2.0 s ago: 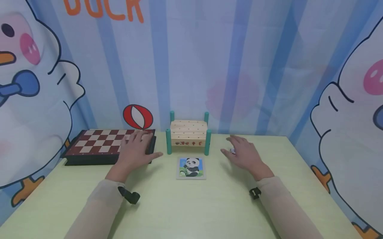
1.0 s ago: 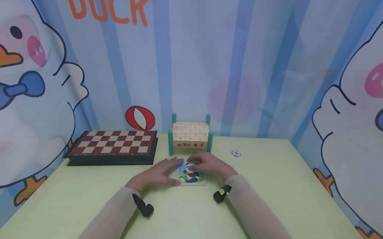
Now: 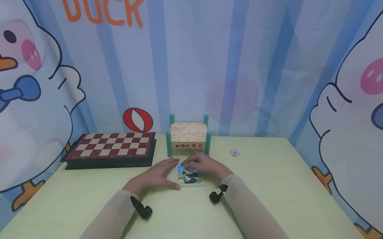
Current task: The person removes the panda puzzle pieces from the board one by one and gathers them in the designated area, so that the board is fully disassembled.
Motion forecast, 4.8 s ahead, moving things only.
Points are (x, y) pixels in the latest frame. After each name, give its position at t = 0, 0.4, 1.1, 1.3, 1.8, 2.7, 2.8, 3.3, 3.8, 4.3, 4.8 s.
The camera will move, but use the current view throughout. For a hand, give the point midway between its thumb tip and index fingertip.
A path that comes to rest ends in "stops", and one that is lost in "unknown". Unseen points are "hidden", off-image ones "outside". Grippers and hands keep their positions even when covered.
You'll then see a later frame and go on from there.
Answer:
blue sky corner puzzle piece: (181, 167) (182, 167) (181, 167) (181, 166) (181, 166) (182, 165) (182, 166) (184, 165) (191, 164) (209, 164) (211, 164)
right hand: (184, 161) (183, 160) (183, 159) (183, 161) (180, 163) (181, 164) (182, 165) (183, 164) (189, 160) (206, 159) (208, 159)

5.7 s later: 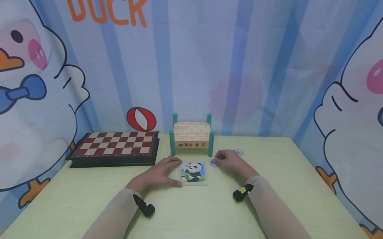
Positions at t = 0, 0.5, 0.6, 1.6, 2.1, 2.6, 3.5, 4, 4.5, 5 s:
right hand: (212, 157) (212, 158) (212, 158) (212, 158) (212, 157) (212, 157) (211, 153) (190, 162) (187, 162) (186, 162)

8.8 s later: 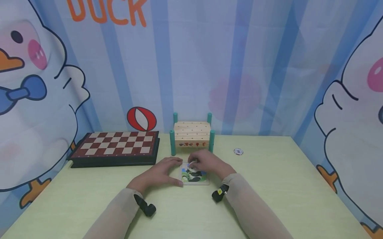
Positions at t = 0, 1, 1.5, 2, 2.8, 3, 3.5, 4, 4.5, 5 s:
panda head puzzle piece: (191, 165) (193, 164) (192, 164) (192, 164) (192, 163) (192, 163) (195, 161) (203, 161) (219, 158) (226, 162)
right hand: (189, 161) (190, 161) (189, 161) (189, 160) (188, 159) (188, 159) (192, 158) (199, 157) (213, 154) (222, 157)

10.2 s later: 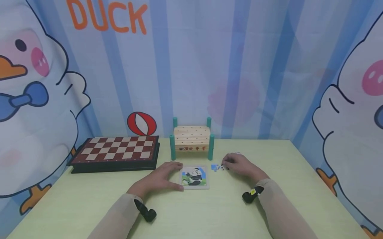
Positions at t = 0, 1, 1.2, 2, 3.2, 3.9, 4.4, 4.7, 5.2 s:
right hand: (220, 160) (220, 160) (220, 160) (220, 160) (198, 161) (197, 166) (198, 166) (198, 166) (194, 168)

